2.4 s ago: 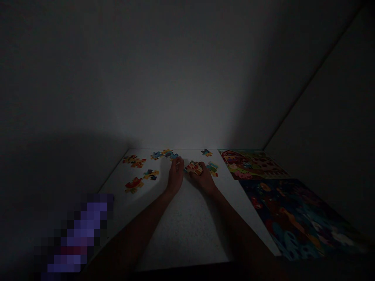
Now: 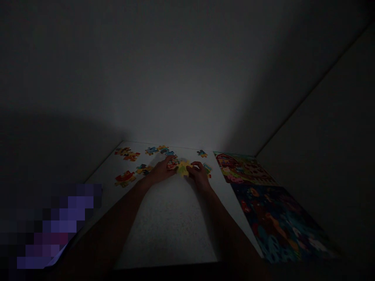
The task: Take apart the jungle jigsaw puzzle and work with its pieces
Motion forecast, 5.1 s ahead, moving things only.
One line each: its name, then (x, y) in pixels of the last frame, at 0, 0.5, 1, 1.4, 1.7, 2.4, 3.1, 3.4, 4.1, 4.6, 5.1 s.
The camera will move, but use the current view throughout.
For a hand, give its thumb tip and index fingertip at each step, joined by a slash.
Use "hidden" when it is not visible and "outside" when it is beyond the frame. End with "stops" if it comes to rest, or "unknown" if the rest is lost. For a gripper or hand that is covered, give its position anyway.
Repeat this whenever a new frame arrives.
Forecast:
yellow puzzle piece: (183, 168) (179, 167) (175, 168) hidden hidden hidden hidden hidden hidden hidden hidden
light green puzzle piece: (207, 168) (207, 168) (207, 168) (205, 167) (201, 166) (190, 164) (179, 169) hidden hidden hidden hidden
yellow and orange puzzle piece: (207, 174) (207, 174) (207, 174) (207, 174) (207, 174) (207, 174) (207, 174) (203, 171) (191, 166) stops
dark blue puzzle piece: (202, 154) (202, 154) (202, 154) (202, 154) (202, 154) (202, 154) (202, 154) (202, 154) (195, 150) (201, 156) (191, 160)
left hand: (176, 171)/(175, 158) (171, 173)/(175, 158) (176, 172)/(176, 158) (174, 169)/(174, 156) (175, 167)/(175, 156) (176, 162)/(175, 157) (179, 170)/(175, 157) (176, 169)/(175, 156) stops
right hand: (187, 166)/(192, 165) (183, 169)/(187, 169) (186, 168)/(185, 170) (204, 168)/(210, 168) unknown

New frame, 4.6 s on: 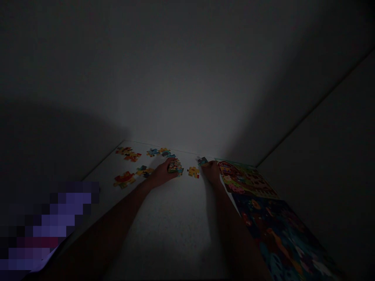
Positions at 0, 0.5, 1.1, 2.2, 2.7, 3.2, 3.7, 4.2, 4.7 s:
stack of puzzle pieces: (175, 166) (176, 167) (176, 169) (178, 171) (178, 171) (189, 185) (190, 178) (200, 171) (196, 174)
yellow and orange puzzle piece: (193, 172) (193, 172) hidden (192, 171) (192, 167) (184, 164) (184, 164) (178, 167) (159, 171)
dark blue puzzle piece: (203, 162) (193, 165) (185, 170) hidden hidden hidden hidden hidden hidden
light blue puzzle piece: hidden hidden (172, 158) (172, 158) (172, 158) (172, 158) (172, 158) (161, 160) (149, 164)
left hand: (179, 173)/(176, 161) (177, 176)/(177, 160) (181, 180)/(178, 160) (179, 177)/(178, 160) (178, 179)/(179, 163) (188, 195)/(191, 178) (189, 178)/(189, 168) (181, 172)/(177, 163) (163, 176)/(155, 166)
right hand: (204, 166)/(208, 163) (195, 169)/(195, 167) (185, 172)/(191, 171) (190, 173)/(189, 175) (194, 173)/(194, 171) (191, 176)/(187, 167) (189, 188)/(188, 176) (198, 177)/(198, 170) (193, 180)/(195, 171)

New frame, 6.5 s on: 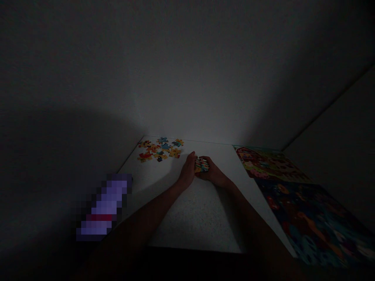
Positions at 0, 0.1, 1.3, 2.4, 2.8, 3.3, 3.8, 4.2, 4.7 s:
stack of puzzle pieces: (202, 165) (201, 168) (210, 165) hidden hidden hidden hidden hidden hidden
green puzzle piece: hidden hidden hidden hidden hidden hidden (179, 158) (167, 169) (167, 169)
right hand: (196, 176)/(198, 158) (197, 176)/(198, 161) (214, 160)/(215, 157) (180, 186)/(179, 172) (200, 160)/(202, 154) (210, 190)/(213, 176) (185, 175)/(186, 162) (201, 158)/(206, 152) (212, 189)/(217, 175)

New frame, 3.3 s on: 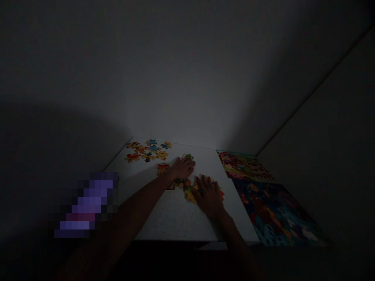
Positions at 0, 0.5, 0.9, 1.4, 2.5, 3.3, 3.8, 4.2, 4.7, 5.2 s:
green puzzle piece: hidden (166, 159) (156, 166) stops
orange striped puzzle piece: hidden hidden hidden hidden (179, 198) (179, 198) (182, 203) (172, 209) (182, 202) (180, 204)
left hand: (191, 169)/(195, 167) (171, 173)/(174, 166) (184, 196)/(183, 181) (199, 170)/(198, 162) (169, 180)/(163, 169) (186, 168)/(187, 160) (179, 194)/(180, 181) (167, 194)/(172, 186) (177, 198)/(179, 186) (177, 177)/(176, 168)
right hand: (193, 189)/(197, 177) (171, 175)/(173, 164) (188, 161)/(192, 155) (195, 189)/(201, 176) (199, 169)/(204, 162) (191, 192)/(194, 178) (198, 164)/(201, 159) (177, 202)/(178, 185) (187, 189)/(193, 178) (195, 190)/(195, 185)

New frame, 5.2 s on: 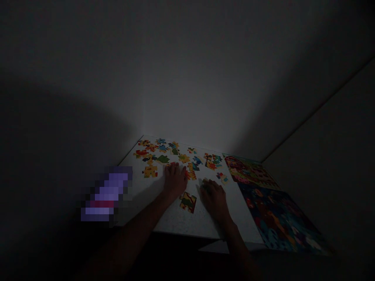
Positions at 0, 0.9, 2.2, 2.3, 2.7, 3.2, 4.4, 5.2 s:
orange striped puzzle piece: (187, 202) hidden (178, 178) (181, 176) stops
left hand: (185, 176)/(184, 167) (190, 184)/(186, 172) (175, 187)/(176, 178) (165, 188)/(166, 179) (176, 180)/(170, 170) (178, 180)/(176, 170) unknown
right hand: (202, 190)/(202, 185) (199, 159)/(201, 158) (206, 170)/(211, 166) (207, 182)/(209, 175) (199, 186)/(205, 176) (200, 174)/(204, 168) (131, 187)/(121, 182) (116, 210)/(115, 211)

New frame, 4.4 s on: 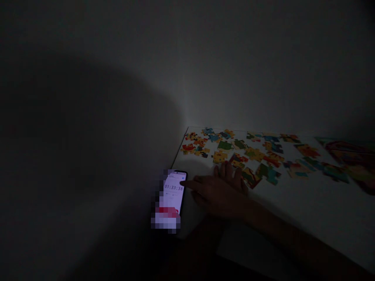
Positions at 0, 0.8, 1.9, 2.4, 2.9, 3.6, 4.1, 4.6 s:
right hand: (194, 198)/(182, 189) (184, 222)/(182, 220) (183, 243)/(191, 233) (188, 244)/(195, 227) (259, 180)/(256, 182) (281, 171)/(273, 163) (287, 227)/(290, 205) (273, 189)/(285, 176)

